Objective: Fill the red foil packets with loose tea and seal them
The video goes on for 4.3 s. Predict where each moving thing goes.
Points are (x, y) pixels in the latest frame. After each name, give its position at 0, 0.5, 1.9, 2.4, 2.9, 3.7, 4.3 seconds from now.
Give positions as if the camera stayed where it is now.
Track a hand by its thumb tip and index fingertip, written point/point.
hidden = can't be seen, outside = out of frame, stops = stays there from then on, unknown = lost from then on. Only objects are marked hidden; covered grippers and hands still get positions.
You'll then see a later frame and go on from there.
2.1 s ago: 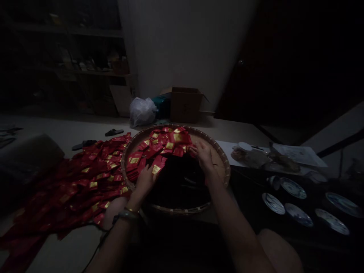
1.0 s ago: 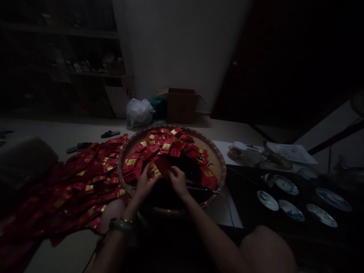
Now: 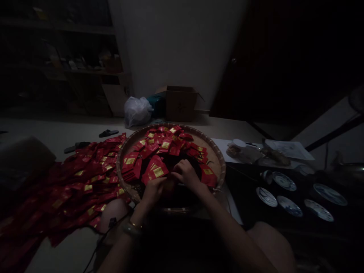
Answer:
left hand: (164, 182)/(170, 178) (165, 182)/(169, 179) (170, 190)/(173, 178) (168, 192)/(171, 176) (162, 188)/(169, 184) (164, 184)/(165, 182) (165, 180)/(167, 178)
right hand: (171, 173)/(173, 170) (173, 173)/(172, 172) (171, 178)/(166, 184) (163, 175)/(162, 189) unknown

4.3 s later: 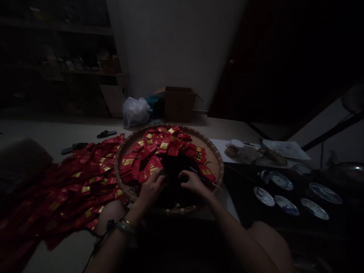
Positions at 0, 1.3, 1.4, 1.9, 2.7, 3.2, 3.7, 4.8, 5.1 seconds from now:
left hand: (164, 181)/(165, 179) (165, 181)/(167, 178) (164, 182)/(165, 179) (159, 182)/(166, 180) (160, 179)/(164, 179) (160, 180)/(162, 181) (161, 179)/(162, 179) (163, 184)/(163, 188) (160, 183)/(163, 181)
right hand: (182, 184)/(179, 179) (165, 169)/(161, 168) (169, 165)/(163, 164) (177, 191)/(170, 184) (165, 184)/(162, 180) (166, 181)/(163, 182) (164, 179)/(161, 178) (168, 187)/(170, 186) (170, 181)/(169, 179)

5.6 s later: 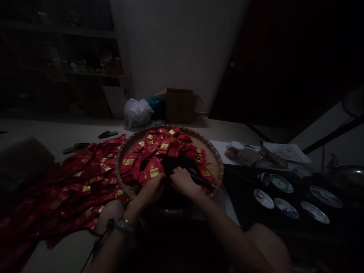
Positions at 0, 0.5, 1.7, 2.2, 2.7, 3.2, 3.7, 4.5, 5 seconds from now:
red foil packet with gold label: (167, 187) (168, 188) (164, 179) (166, 181) (166, 184) (167, 184) (167, 185) (167, 183) (166, 191)
black handheld heat sealer: (200, 180) (200, 180) (198, 177) (195, 172) (180, 175) (179, 176) (179, 175) (189, 184) (193, 184)
left hand: (163, 184)/(166, 180) (164, 177)/(164, 171) (172, 182)/(169, 177) (174, 185)/(171, 178) (175, 188)/(174, 180) (176, 189)/(175, 180) (175, 190)/(175, 181) (175, 187)/(173, 180) (165, 175)/(165, 184)
right hand: (172, 181)/(172, 180) (169, 176)/(169, 172) (188, 175)/(189, 167) (188, 174)/(187, 168) (175, 178)/(171, 173) (174, 180)/(171, 174) (174, 179)/(171, 173) (177, 176)/(175, 171) (168, 181)/(167, 183)

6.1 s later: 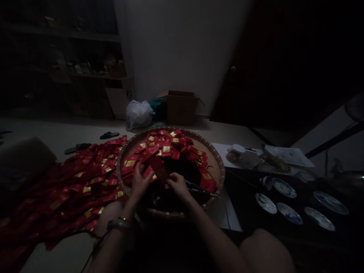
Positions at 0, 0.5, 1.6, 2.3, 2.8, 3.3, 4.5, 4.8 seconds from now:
red foil packet with gold label: (159, 169) (167, 183) (172, 191) (170, 196) (170, 196) (162, 187) (164, 186) (165, 184)
left hand: (153, 171)/(150, 164) (165, 182)/(168, 184) (172, 183)/(174, 186) (167, 196)/(175, 184) (167, 196)/(172, 191) (160, 190)/(162, 186) (168, 186)/(169, 184) (166, 183)/(169, 184)
right hand: (165, 181)/(164, 180) (170, 176)/(163, 167) (168, 193)/(169, 199) (168, 180)/(160, 189) (176, 172)/(163, 191) (184, 190)/(181, 187) (176, 169)/(178, 165) (169, 168)/(171, 164)

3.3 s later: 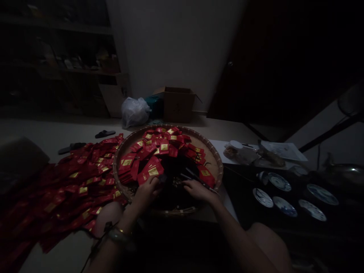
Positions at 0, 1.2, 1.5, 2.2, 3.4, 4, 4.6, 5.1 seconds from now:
red foil packet with gold label: (160, 185) (162, 184) (163, 182) (162, 183) (161, 183) (161, 183) (164, 189) (165, 194)
left hand: (158, 188)/(160, 185) (166, 184)/(167, 182) (164, 181)/(167, 182) (161, 177)/(164, 177) (163, 181)/(163, 182) (163, 183)/(163, 180) (165, 185)/(167, 172) (168, 179)/(166, 180)
right hand: (182, 187)/(179, 185) (174, 167)/(175, 163) (167, 166)/(169, 162) (168, 172)/(162, 173) (173, 178)/(165, 176) (174, 192)/(175, 193) (168, 185)/(168, 186) (168, 183)/(171, 187)

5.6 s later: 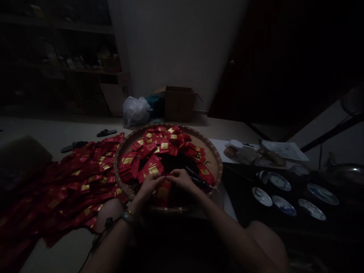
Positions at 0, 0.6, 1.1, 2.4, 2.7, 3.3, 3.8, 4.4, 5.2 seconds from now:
red foil packet with gold label: (164, 191) (162, 185) (166, 186) (162, 188) (160, 188) (158, 189) (162, 189) (162, 188) (161, 180)
left hand: (168, 177)/(167, 178) (170, 184)/(168, 177) (173, 197)/(172, 187) (159, 194)/(164, 189) (156, 191)/(161, 189) (156, 187)/(159, 190) (158, 185)/(161, 187) (162, 180)/(161, 179) (169, 182)/(167, 178)
right hand: (166, 177)/(167, 178) (163, 172)/(164, 173) (172, 180)/(167, 180) (167, 183)/(165, 184) (169, 174)/(168, 175) (165, 188)/(164, 185) (167, 186)/(168, 185) (164, 181)/(163, 179) (190, 180)/(192, 170)

